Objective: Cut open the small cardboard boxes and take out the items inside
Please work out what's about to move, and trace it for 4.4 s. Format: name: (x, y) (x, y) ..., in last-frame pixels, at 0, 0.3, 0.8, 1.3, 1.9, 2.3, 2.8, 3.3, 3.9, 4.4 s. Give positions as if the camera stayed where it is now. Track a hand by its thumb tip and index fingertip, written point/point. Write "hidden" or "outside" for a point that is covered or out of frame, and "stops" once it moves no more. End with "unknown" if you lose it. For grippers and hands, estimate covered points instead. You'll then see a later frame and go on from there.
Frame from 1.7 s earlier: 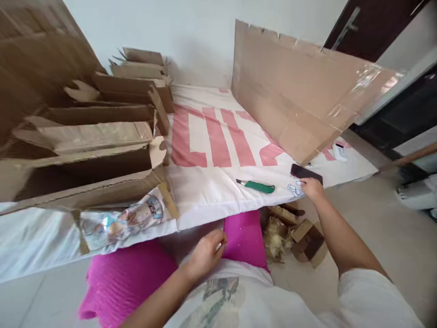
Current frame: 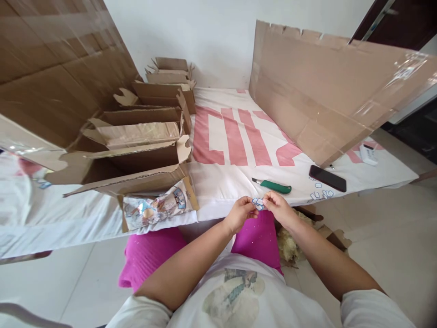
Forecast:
shiny printed snack packet: (158, 207) (158, 207) (158, 207) (158, 207) (158, 207) (158, 207) (161, 204) (159, 198) (147, 198) (147, 201)
blue and white sticker: (258, 202) (256, 203) (255, 204) (294, 182) (315, 186) stops
left hand: (259, 204)/(254, 205) (257, 205)/(252, 206) (259, 209)/(253, 207) (255, 209)/(249, 207) (254, 210)/(248, 209) (222, 214)/(221, 216) (160, 212)/(148, 211) (159, 204)/(121, 192) (116, 200)/(116, 203) (119, 200)/(118, 202)
right hand: (261, 200)/(265, 202) (261, 200)/(265, 202) (256, 205)/(259, 200) (294, 184)/(293, 184) (319, 182)/(319, 178) (271, 195)/(269, 195) (247, 203)/(246, 202) stops

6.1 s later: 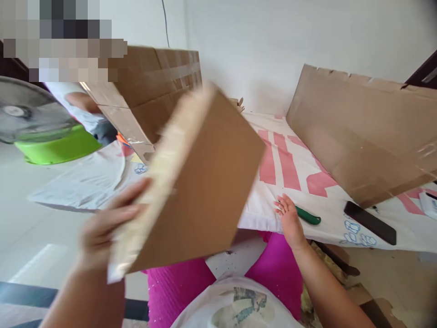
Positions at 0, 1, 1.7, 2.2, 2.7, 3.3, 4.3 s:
small taped cardboard box: (191, 182) (272, 205) (274, 204) stops
green utility knife: (307, 216) hidden (286, 187) (291, 192) (324, 202) (344, 196) (310, 207)
left hand: (142, 196)/(144, 187) (248, 206)/(243, 195) (250, 204)/(240, 187) (249, 204)/(242, 192) (249, 204)/(242, 192) (251, 204)/(250, 198) (254, 207)/(255, 204)
right hand: (293, 209)/(281, 196) (304, 219)/(303, 211) (295, 194)/(289, 184) (298, 197)/(293, 190) (336, 208)/(329, 201) (351, 203)/(348, 193) (310, 209)/(309, 205)

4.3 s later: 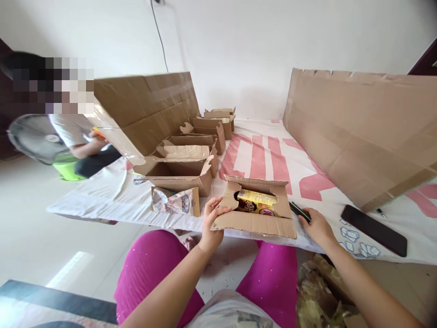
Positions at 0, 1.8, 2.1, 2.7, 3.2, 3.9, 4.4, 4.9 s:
small taped cardboard box: (254, 210) (260, 198) (243, 197) (244, 194) (243, 195) (245, 196) (246, 199) (245, 207)
green utility knife: (300, 212) (308, 227) stops
left hand: (228, 214)/(230, 210) (231, 223)/(224, 188) (224, 204)/(219, 185) (222, 202)/(218, 191) (221, 203)/(217, 193) (222, 203)/(216, 192) (222, 205)/(218, 193) (219, 215)/(219, 211)
right hand: (301, 215)/(301, 211) (303, 202)/(307, 190) (289, 200)/(286, 187) (279, 208)/(284, 195) (275, 213)/(284, 208) (349, 222)/(357, 224) (360, 235)/(364, 235) (312, 205)/(312, 201)

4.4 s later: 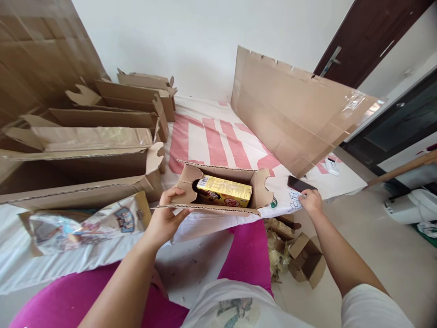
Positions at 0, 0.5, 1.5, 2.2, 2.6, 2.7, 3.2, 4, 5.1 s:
small taped cardboard box: (220, 191) (225, 201) (220, 197) (225, 204) (226, 208) (227, 210) (226, 212) (224, 190) (214, 187)
yellow snack box: (225, 191) (225, 191) (236, 183) (218, 192) (222, 198) (226, 200) (236, 187) (280, 167) (294, 186)
left hand: (192, 206)/(183, 193) (195, 219)/(195, 215) (194, 219)/(195, 204) (176, 216)/(183, 208) (170, 208)/(170, 213) (179, 209)/(173, 210) (193, 231)/(191, 227) (204, 219)/(197, 206) (198, 220)/(188, 200)
right hand: (300, 196)/(301, 195) (283, 183)/(283, 179) (203, 199)/(183, 190) (227, 195)/(219, 168) (235, 202)/(223, 178) (238, 205)/(228, 187) (252, 197)/(252, 178) (268, 182)/(268, 171) (290, 202)/(287, 185)

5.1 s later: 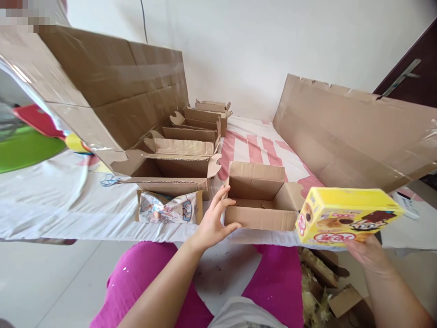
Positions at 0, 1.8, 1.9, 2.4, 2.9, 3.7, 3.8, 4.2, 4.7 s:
small taped cardboard box: (258, 199) hidden (248, 201) stops
yellow snack box: (347, 217) (302, 220) stops
right hand: (341, 235)/(337, 214) (304, 215)/(311, 206) (303, 213)/(309, 202) (298, 195)/(289, 192) (283, 187)/(277, 187) (264, 196)/(266, 201) (265, 197)/(266, 201) (264, 196)/(266, 201) (266, 201)/(269, 206)

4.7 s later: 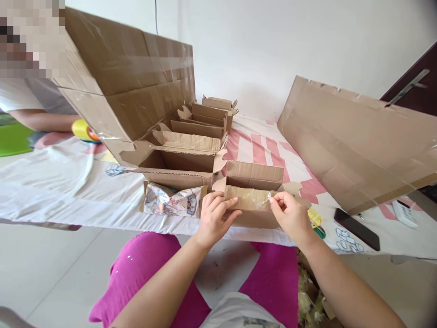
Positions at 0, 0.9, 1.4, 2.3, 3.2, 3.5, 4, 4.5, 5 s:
left hand: (239, 209)/(236, 200) (239, 210)/(236, 202) (239, 210)/(237, 201) (239, 209)/(235, 200) (241, 211)/(237, 202) (240, 211)/(236, 201) (237, 207)/(232, 192) (237, 208)/(235, 194) (237, 208)/(235, 194)
right hand: (271, 199)/(274, 204) (268, 205)/(268, 210) (266, 203)/(263, 206) (260, 195)/(258, 198) (265, 185)/(263, 188) (283, 171)/(281, 169) (300, 182)/(291, 179) (284, 194)/(278, 191) (273, 188)/(270, 192)

